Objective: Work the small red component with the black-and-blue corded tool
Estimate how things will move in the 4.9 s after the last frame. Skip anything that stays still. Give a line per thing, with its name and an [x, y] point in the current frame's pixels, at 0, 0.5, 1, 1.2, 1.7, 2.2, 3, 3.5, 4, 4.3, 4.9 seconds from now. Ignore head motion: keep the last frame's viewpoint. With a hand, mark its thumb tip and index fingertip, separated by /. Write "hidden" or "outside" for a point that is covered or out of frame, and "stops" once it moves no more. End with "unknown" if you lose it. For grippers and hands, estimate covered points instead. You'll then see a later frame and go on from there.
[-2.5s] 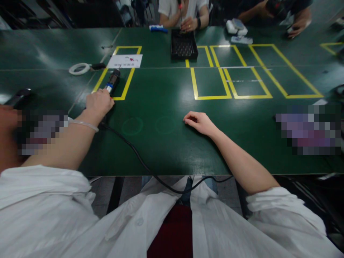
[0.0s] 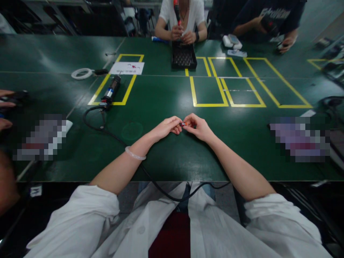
left hand: [182, 120]/[182, 124] [184, 127]/[181, 125] [183, 127]/[181, 124] [183, 128]/[180, 123] [183, 126]/[181, 123] [182, 125]/[181, 123] [181, 126]/[180, 125] [181, 124]/[181, 123] [181, 124]/[181, 123] [181, 122]/[181, 123] [137, 99]/[133, 92]

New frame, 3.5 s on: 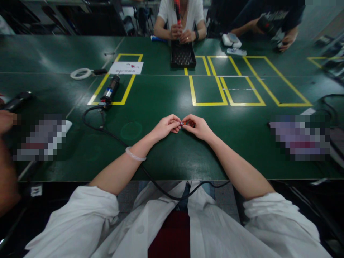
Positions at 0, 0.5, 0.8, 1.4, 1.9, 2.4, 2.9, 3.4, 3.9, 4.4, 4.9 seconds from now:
black-and-blue corded electric screwdriver: [110, 92] [110, 92] [110, 92] [110, 92] [110, 92] [137, 96] [184, 110] [185, 111] [186, 110] [180, 109] [122, 99]
left hand: [180, 123]/[181, 123] [181, 123]/[181, 123] [181, 122]/[181, 122] [136, 98]/[133, 92] [112, 107]/[104, 98] [142, 113]/[135, 104] [181, 128]/[180, 115] [183, 130]/[182, 115] [187, 127]/[181, 113] [177, 126]/[175, 111] [124, 111]/[117, 101]
right hand: [183, 127]/[182, 124] [183, 127]/[183, 124] [183, 126]/[183, 124] [184, 127]/[183, 124] [184, 127]/[183, 124] [183, 127]/[183, 123] [187, 125]/[189, 123] [185, 126]/[187, 126] [187, 122]/[187, 123] [186, 122]/[186, 121] [185, 125]/[185, 124]

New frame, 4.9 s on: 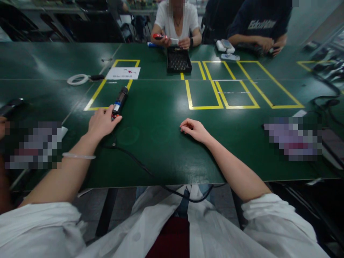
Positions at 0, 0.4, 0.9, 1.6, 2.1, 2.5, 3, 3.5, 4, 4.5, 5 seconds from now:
black-and-blue corded electric screwdriver: [118, 105] [98, 99] stops
left hand: [121, 116]/[113, 107] [101, 107]/[90, 105] [128, 105]/[125, 103] [179, 127]/[181, 123] [180, 131]/[178, 128] stops

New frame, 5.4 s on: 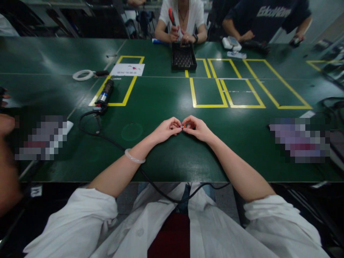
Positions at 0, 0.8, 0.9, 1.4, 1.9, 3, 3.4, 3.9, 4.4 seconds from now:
black-and-blue corded electric screwdriver: [105, 95] [105, 95] [105, 95] [105, 95] [122, 97] [187, 113] stops
left hand: [183, 131]/[181, 127] [181, 128]/[179, 125] [175, 121]/[173, 119] [110, 111]/[100, 103] [130, 114]/[122, 104] [183, 132]/[183, 116] [183, 131]/[183, 116] [184, 131]/[183, 115] [184, 128]/[182, 113]
right hand: [183, 130]/[183, 126] [183, 130]/[183, 125] [183, 130]/[183, 126] [183, 130]/[183, 126] [183, 128]/[183, 125] [185, 128]/[187, 127] [185, 128]/[184, 128] [185, 127]/[189, 125] [186, 124]/[189, 128]

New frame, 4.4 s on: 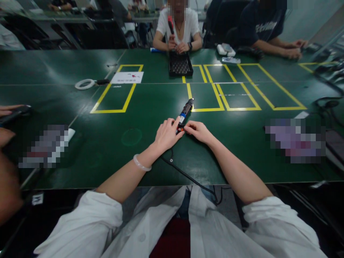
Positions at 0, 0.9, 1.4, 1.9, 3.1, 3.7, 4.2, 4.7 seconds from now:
black-and-blue corded electric screwdriver: [183, 117] [109, 104] [105, 102] stops
left hand: [183, 132]/[180, 117] [112, 114]/[102, 106] [104, 107]/[99, 108] [180, 126]/[184, 120] [180, 133]/[180, 129] stops

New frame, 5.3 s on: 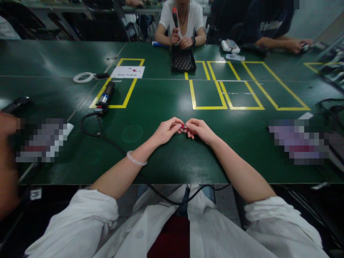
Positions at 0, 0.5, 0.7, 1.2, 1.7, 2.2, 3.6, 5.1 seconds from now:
black-and-blue corded electric screwdriver: [106, 97] [106, 97] [106, 97] [106, 97] [106, 98] [116, 103] [184, 118] [183, 119]
left hand: [182, 126]/[183, 126] [184, 128]/[182, 125] [183, 128]/[182, 125] [156, 109]/[157, 105] [113, 109]/[100, 103] [124, 119]/[116, 108] [180, 136]/[180, 120] [182, 138]/[180, 119]

